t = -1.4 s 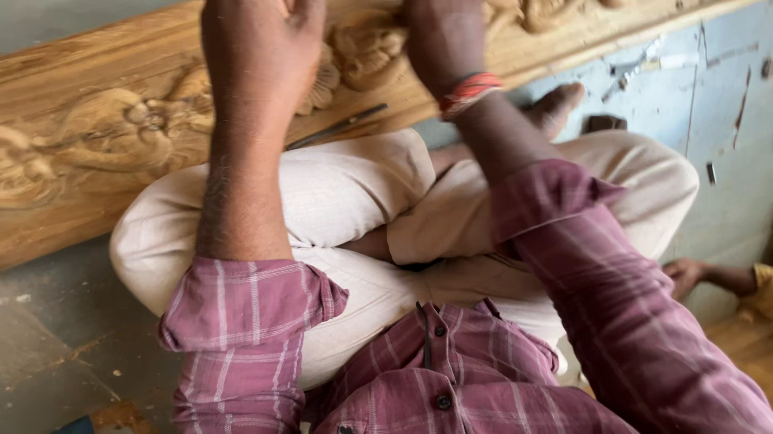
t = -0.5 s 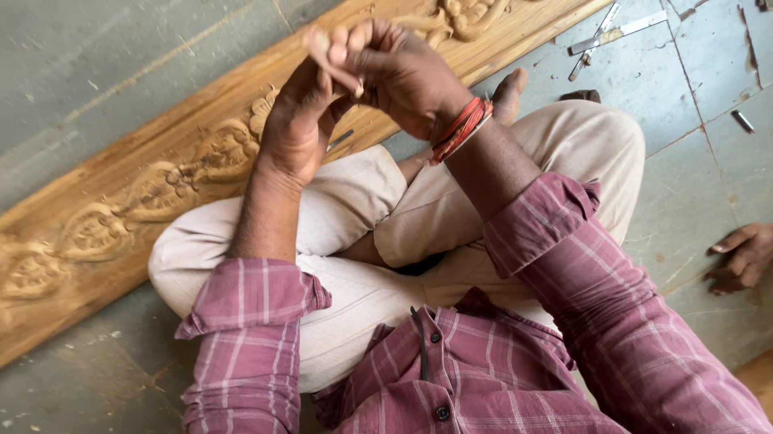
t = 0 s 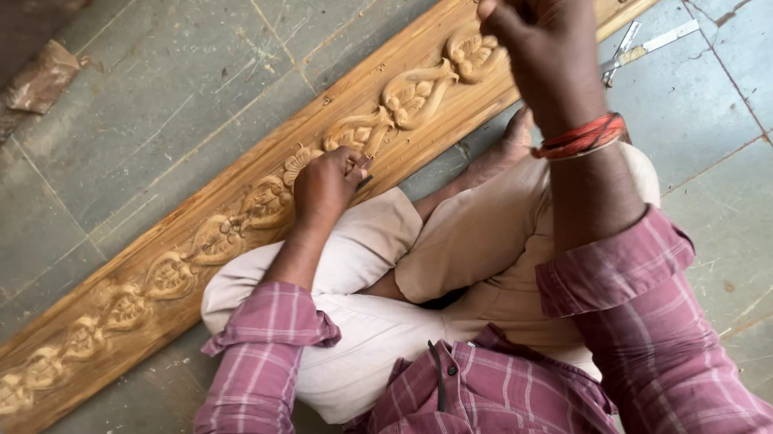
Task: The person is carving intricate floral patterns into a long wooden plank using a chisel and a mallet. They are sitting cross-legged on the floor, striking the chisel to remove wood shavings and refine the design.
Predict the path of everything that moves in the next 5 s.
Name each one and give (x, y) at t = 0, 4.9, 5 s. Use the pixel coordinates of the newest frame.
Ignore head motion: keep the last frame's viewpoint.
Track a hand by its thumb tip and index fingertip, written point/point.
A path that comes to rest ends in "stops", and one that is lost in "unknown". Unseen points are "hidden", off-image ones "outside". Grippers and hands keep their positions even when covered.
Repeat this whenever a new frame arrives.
left hand: (367, 165)/(355, 160) (368, 127)/(364, 135) (372, 113)/(368, 123)
right hand: (492, 2)/outside (438, 51)/(431, 48) (431, 60)/(424, 56)

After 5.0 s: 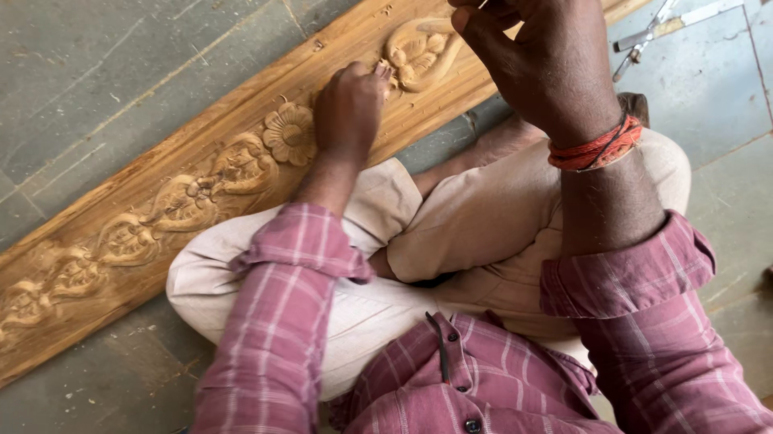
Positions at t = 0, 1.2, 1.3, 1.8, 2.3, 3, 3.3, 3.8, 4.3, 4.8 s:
small folded piece of brown sandpaper: hidden (315, 85) (306, 83) (278, 105) (287, 97) (302, 87) (308, 82) (336, 83) (339, 74) (300, 59)
left hand: (382, 77)/(376, 88) (233, 97)/(219, 81) (208, 90)/(194, 75) (170, 83)/(164, 67) (179, 82)/(176, 67) (181, 81)/(175, 64) (179, 81)/(175, 64) (178, 81)/(181, 76) (188, 81)/(188, 74) (306, 70)/(297, 56)
right hand: (472, 13)/(464, 8) (323, 87)/(314, 77) (317, 90)/(305, 81) (306, 109)/(292, 105) (304, 107)/(287, 97) (301, 109)/(287, 107) (316, 86)/(302, 86) (345, 73)/(339, 73) (344, 79)/(334, 79) (306, 60)/(295, 60)

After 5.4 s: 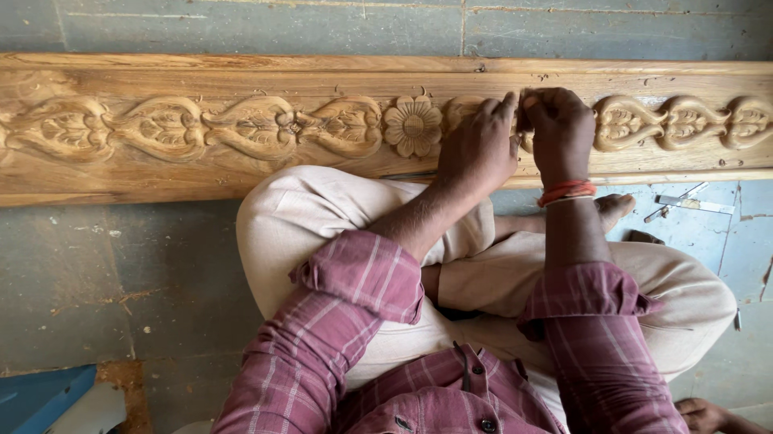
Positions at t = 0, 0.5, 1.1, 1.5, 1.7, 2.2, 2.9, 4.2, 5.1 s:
small folded piece of brown sandpaper: (527, 111) (512, 107) hidden hidden hidden hidden (610, 163) hidden hidden
left hand: (509, 132)/(509, 90) (443, 31)/(430, 10) (457, 36)/(450, 22) (454, 38)/(452, 33) (457, 34)/(452, 47) (462, 42)/(459, 31) (611, 184)/(618, 156) (505, 142)/(499, 134) (517, 141)/(512, 131)
right hand: (524, 100)/(522, 98) (513, 104)/(514, 102) (475, 105)/(475, 102) (478, 106)/(476, 108) (487, 103)/(490, 109) (507, 119)/(501, 122) (622, 156)/(611, 166) outside outside/(768, 150)

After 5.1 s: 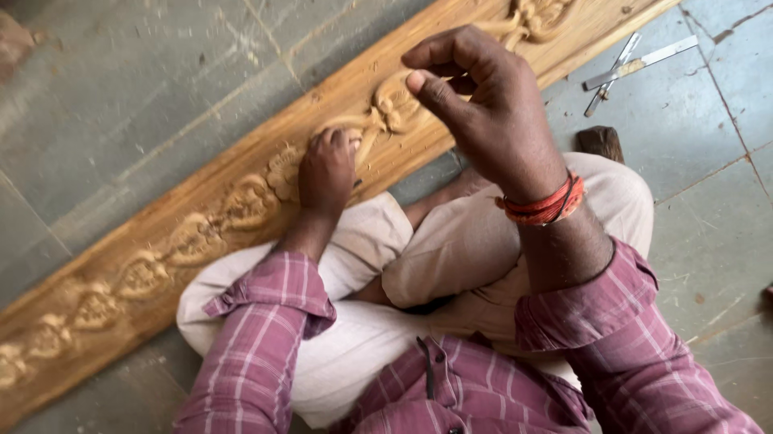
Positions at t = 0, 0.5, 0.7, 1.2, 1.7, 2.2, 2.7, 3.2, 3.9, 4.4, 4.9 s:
small folded piece of brown sandpaper: hidden hidden hidden hidden hidden (380, 144) (375, 143) (371, 142) (339, 173) (343, 168) (365, 165)
left hand: (352, 147)/(346, 141) (350, 151)/(344, 148) (346, 157)/(341, 156) (352, 153)/(349, 150) (367, 144)/(360, 142) (381, 149)/(375, 148) (382, 158)/(364, 156) (379, 152)/(359, 149) (351, 177)/(334, 173) (360, 171)/(341, 168) (368, 158)/(353, 160)
right hand: (417, 81)/(421, 66) (424, 79)/(429, 62) (424, 84)/(428, 68) (426, 90)/(429, 74) (426, 96)/(431, 79) (420, 98)/(425, 81) (417, 97)/(421, 79) (403, 105)/(408, 90) (411, 105)/(410, 91) (408, 106)/(410, 92) (405, 108)/(405, 90)

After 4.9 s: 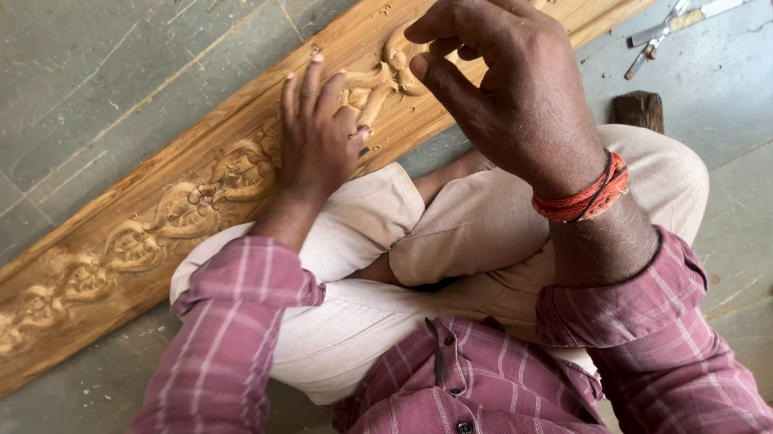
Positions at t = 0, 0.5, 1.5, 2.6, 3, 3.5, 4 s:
small folded piece of brown sandpaper: (364, 129) (349, 121) (315, 102) hidden hidden hidden hidden
left hand: (367, 121)/(350, 123) (367, 100)/(361, 110) (237, 134)/(224, 113) (177, 113)/(168, 91) (180, 112)/(171, 91) (184, 114)/(173, 93) (182, 118)/(172, 97)
right hand: (423, 62)/(424, 37) (413, 78)/(412, 56) (325, 108)/(317, 100) (296, 130)/(277, 109) (307, 134)/(290, 101) (277, 171)/(275, 112) (277, 177)/(276, 108)

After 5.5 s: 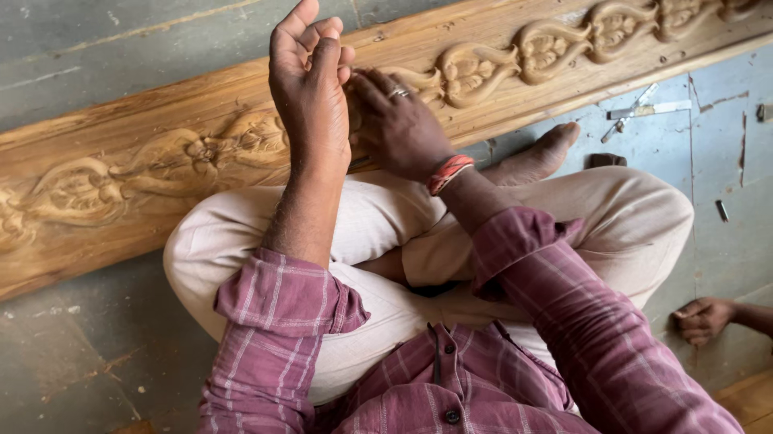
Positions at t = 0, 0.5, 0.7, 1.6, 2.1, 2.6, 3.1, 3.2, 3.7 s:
small folded piece of brown sandpaper: hidden hidden hidden (408, 60) (455, 113) (406, 96) (397, 104) (396, 105) (405, 122)
left hand: (329, 33)/(315, 5) (327, 34)/(312, 6) (321, 34)/(305, 5) (344, 48)/(336, 12) (454, 107)/(447, 95) (394, 99)/(391, 88) (378, 96)/(383, 88) (389, 97)/(389, 90) (411, 128)/(401, 124)
right hand: (359, 128)/(357, 94) (358, 123)/(360, 89) (376, 108)/(395, 71) (427, 71)/(416, 61) (470, 113)/(455, 115) (584, 77)/(596, 51) (608, 78)/(620, 47) (621, 67)/(632, 42) (625, 70)/(632, 47)

